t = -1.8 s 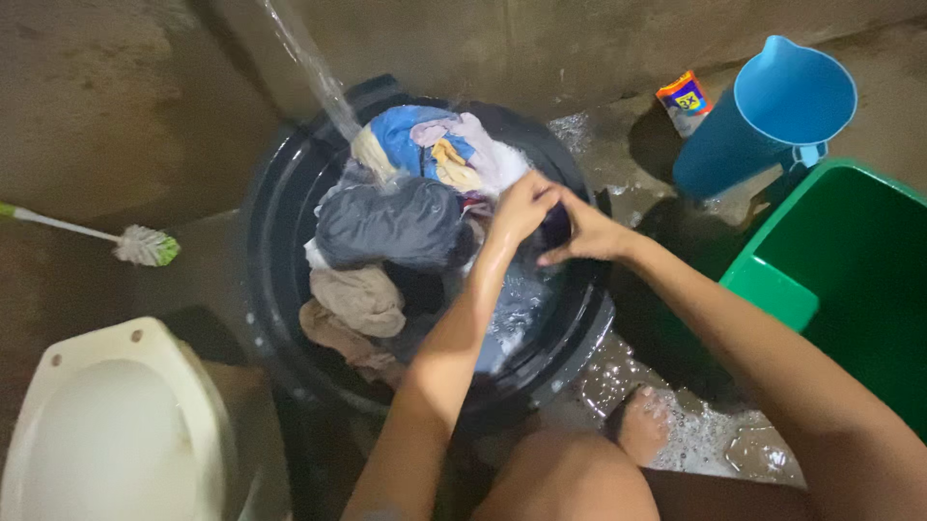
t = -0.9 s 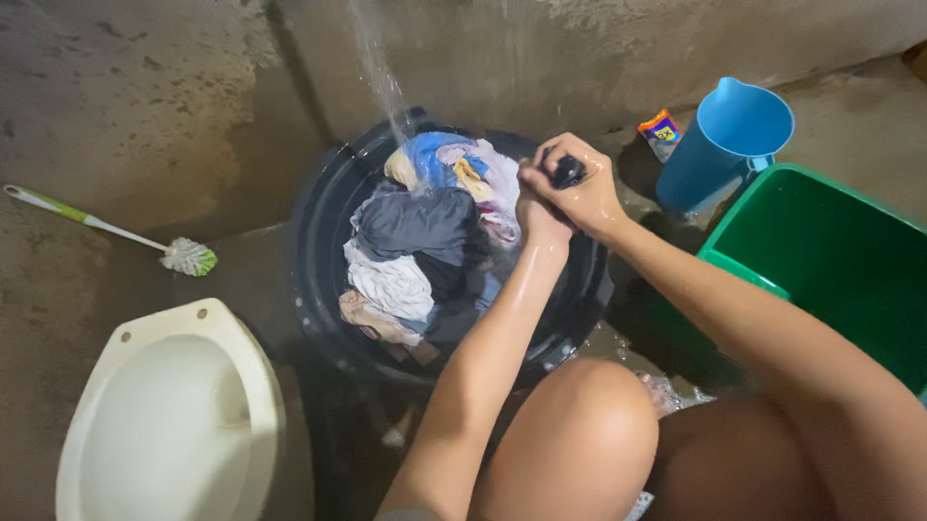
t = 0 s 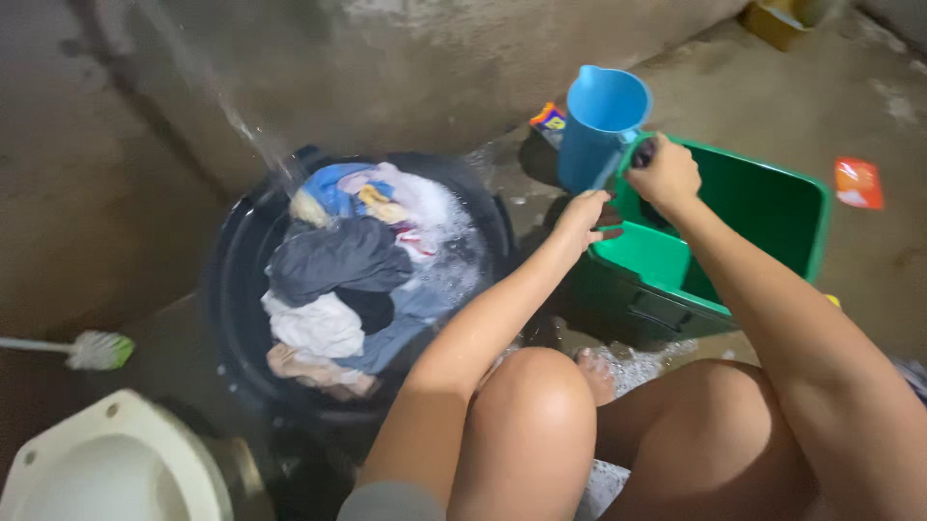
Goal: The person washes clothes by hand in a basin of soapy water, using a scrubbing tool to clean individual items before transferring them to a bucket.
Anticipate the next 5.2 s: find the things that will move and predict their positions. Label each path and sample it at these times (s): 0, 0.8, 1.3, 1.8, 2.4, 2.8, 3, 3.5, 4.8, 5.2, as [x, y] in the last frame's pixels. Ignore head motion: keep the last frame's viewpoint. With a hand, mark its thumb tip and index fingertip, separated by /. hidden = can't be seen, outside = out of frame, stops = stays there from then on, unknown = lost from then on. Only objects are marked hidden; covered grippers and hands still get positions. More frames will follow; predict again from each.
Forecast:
small black garment: [649, 171] [648, 285] stops
blue, cream and lilac garment: [362, 195] [362, 195] [399, 227] [418, 211] [443, 255] [391, 218] [400, 225] [407, 262] [267, 370] [332, 311]
left hand: [608, 193]/[613, 197] [447, 197]/[432, 180] [451, 295]/[451, 278] [444, 245]/[448, 218] [455, 234]/[438, 226] [405, 212]/[398, 204] [370, 246]/[356, 239] [362, 209]/[381, 200] [111, 375]/[134, 364] [206, 280]/[249, 289]
right hand: [630, 173]/[646, 154] [468, 209]/[465, 189] [457, 255]/[451, 244] [464, 269]/[451, 247] [454, 241]/[446, 240] [396, 197]/[390, 206] [379, 187]/[378, 193] [371, 224]/[363, 221] [236, 377]/[241, 353] [309, 283]/[325, 253]

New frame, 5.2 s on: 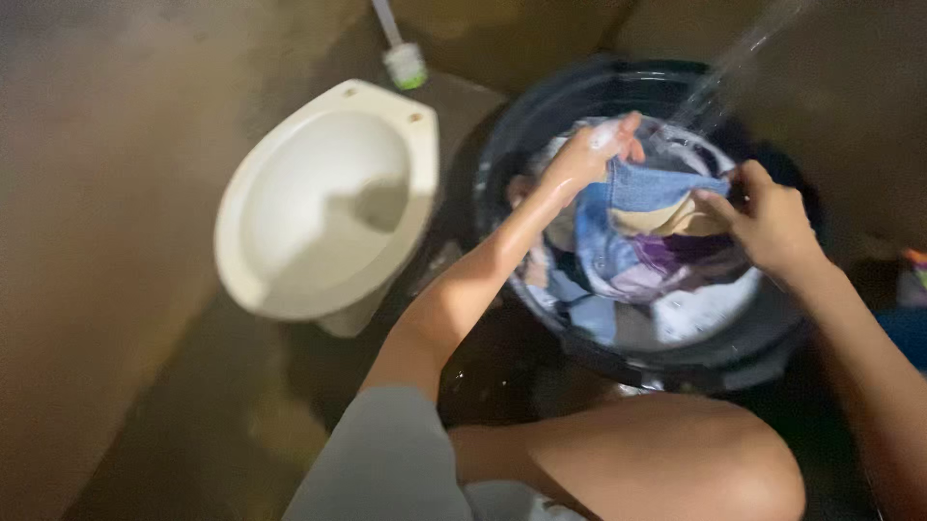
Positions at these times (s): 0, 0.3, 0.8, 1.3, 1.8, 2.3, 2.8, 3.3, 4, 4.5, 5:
blue, cream and lilac garment: [659, 232] [746, 250] [764, 280] [716, 290] [772, 283] [838, 233] [770, 275] [714, 290] [823, 268] [889, 280] outside
left hand: [637, 121]/[638, 155] [750, 164]/[752, 161] [711, 315]/[736, 275] [712, 297]/[710, 272] [752, 282]/[737, 272] [832, 240]/[826, 229] [749, 315]/[770, 263] [659, 332]/[673, 308] [780, 282]/[784, 232] outside [814, 331]/[817, 297]
right hand: [704, 200]/[736, 188] [819, 219]/[881, 190] [732, 323]/[755, 284] [706, 311]/[716, 297] [838, 246]/[845, 237] [898, 222]/[872, 220] [749, 332]/[746, 304] [681, 335]/[692, 327] [899, 227]/[869, 222] outside/[920, 241] outside

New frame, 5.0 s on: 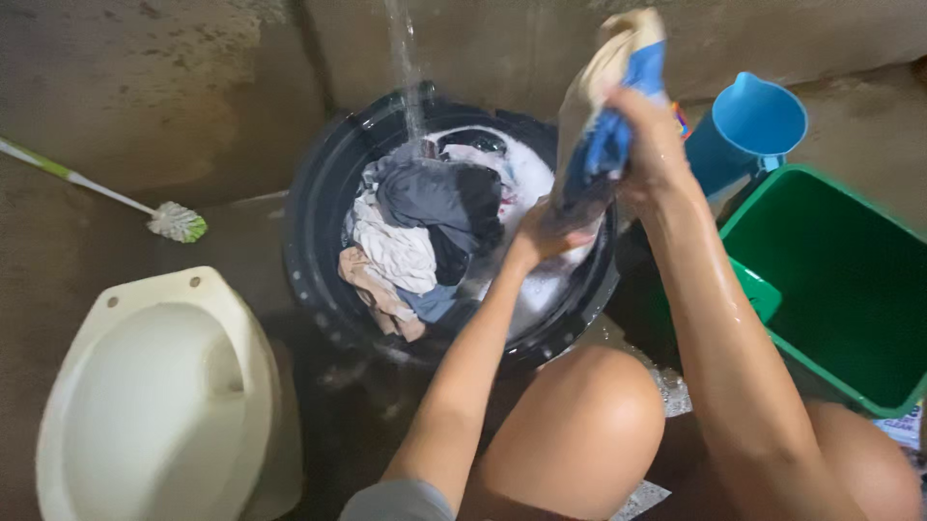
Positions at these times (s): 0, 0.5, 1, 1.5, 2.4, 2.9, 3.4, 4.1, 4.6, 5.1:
blue, cream and lilac garment: [605, 130] [605, 222] [594, 184] [528, 244] [590, 148] [558, 208] [542, 233] [526, 232] [531, 245] [519, 175]
left hand: [584, 242]/[574, 215] [601, 219]/[598, 206] [528, 228]/[507, 186] [538, 278]/[523, 241] [534, 231]/[531, 214] [551, 196]/[533, 187] [499, 216]/[496, 211] [521, 295]/[522, 258] [516, 234]/[517, 216] [478, 170]/[465, 145]
right hand: [616, 92]/[612, 92] [601, 174]/[584, 184] [607, 156]/[611, 149] [538, 252]/[544, 236] [615, 100]/[600, 95] [574, 184]/[561, 184] [538, 206]/[543, 201] [536, 278]/[530, 252] [545, 274]/[528, 245] [559, 163]/[546, 165]

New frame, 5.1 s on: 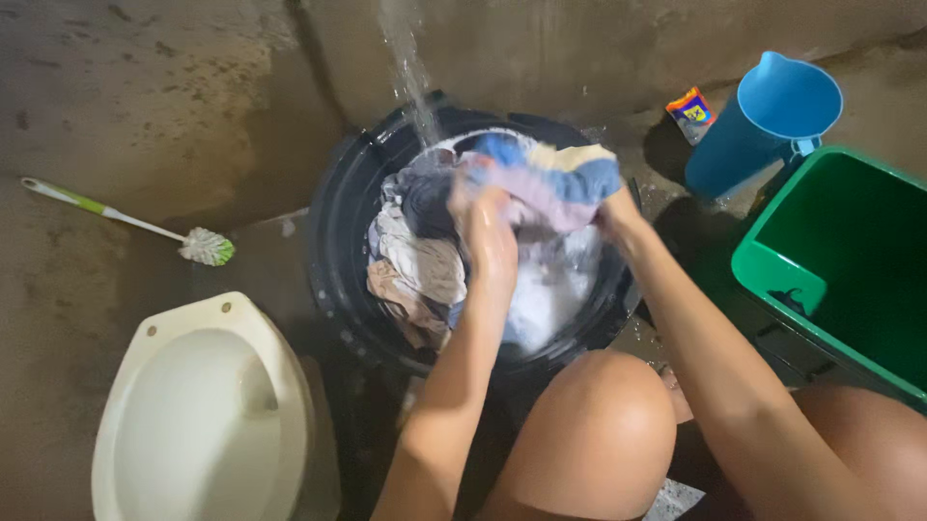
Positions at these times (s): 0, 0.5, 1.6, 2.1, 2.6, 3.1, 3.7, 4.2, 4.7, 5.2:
blue, cream and lilac garment: [542, 182] [564, 210] [562, 203] [596, 209] [605, 239] [789, 231] [792, 257] [749, 260] stops
black and teal garment: hidden hidden hidden hidden hidden hidden hidden hidden [554, 238] [541, 293]
left hand: [501, 182]/[485, 159] [512, 223]/[534, 202] [509, 176]/[524, 184] [611, 226]/[611, 215] [621, 286]/[625, 280] [766, 233]/[769, 212] [750, 217]/[765, 204] [575, 224]/[562, 190] [555, 245]/[541, 231] [567, 244]/[550, 257]
right hand: [581, 166]/[568, 169] [591, 157]/[566, 162] [552, 209]/[550, 172] [574, 225]/[565, 197] [581, 231]/[577, 233] [761, 208]/[760, 216] [853, 246]/[860, 250] [675, 180]/[661, 166] [583, 199]/[575, 223] [538, 271]/[529, 267]

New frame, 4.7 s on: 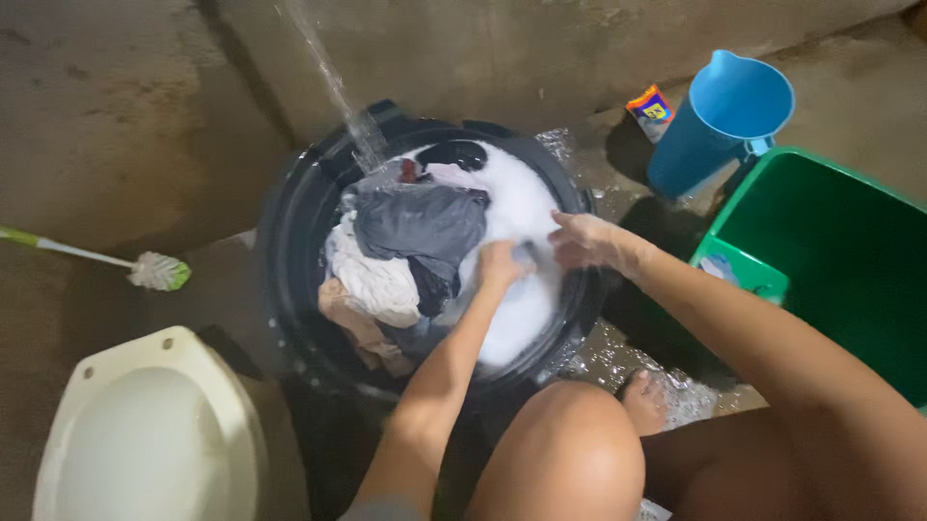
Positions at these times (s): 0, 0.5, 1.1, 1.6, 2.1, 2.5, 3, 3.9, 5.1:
black and teal garment: [527, 258] [517, 315] [540, 314] [520, 256] [508, 266] [519, 192] [507, 196] [537, 291] [522, 310]
dark gray garment: [419, 223] [419, 223] [419, 223] [419, 223] [419, 223] [419, 223] [440, 237] [484, 335] [484, 335]
off-white garment: [375, 282] [375, 282] [375, 282] [375, 282] [375, 282] [375, 282] [375, 282] [375, 282] [405, 249]
left hand: [529, 265]/[514, 250] [538, 267]/[522, 280] [526, 266]/[522, 258] [549, 270]/[543, 273] [496, 262]/[467, 220] [497, 179]/[493, 193] [449, 237]/[425, 199] [539, 308]/[533, 259] [437, 263]/[427, 239]
right hand: [554, 217]/[549, 240] [514, 291]/[505, 287] [534, 311]/[536, 308] [534, 243]/[524, 247] [519, 211]/[511, 217] [519, 126]/[508, 137] [508, 123]/[485, 109] [560, 284]/[547, 261] [502, 292]/[502, 299]

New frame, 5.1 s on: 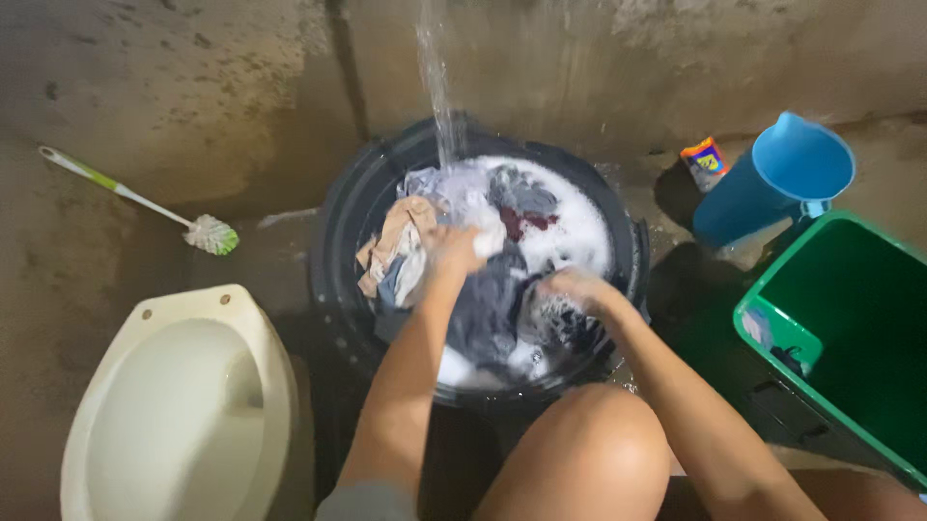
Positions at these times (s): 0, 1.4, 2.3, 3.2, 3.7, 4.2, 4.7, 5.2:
black and teal garment: [559, 316] [587, 240] [569, 272] [618, 192] [597, 208] [575, 267] [568, 291] [571, 270]
off-white garment: [461, 239] [454, 274] stops
left hand: [484, 259]/[477, 234] [560, 190]/[549, 176] [549, 288]/[544, 264] [592, 139]/[595, 134] [557, 136]/[541, 131] [557, 282]/[566, 233] [553, 310]/[554, 266] [576, 280]/[550, 248]
right hand: [543, 295]/[540, 303] [620, 241]/[627, 245] [554, 280]/[553, 273] [656, 136]/[627, 148] [652, 191]/[663, 177] [603, 272]/[593, 256] [584, 254]/[578, 248] [564, 250]/[567, 231]

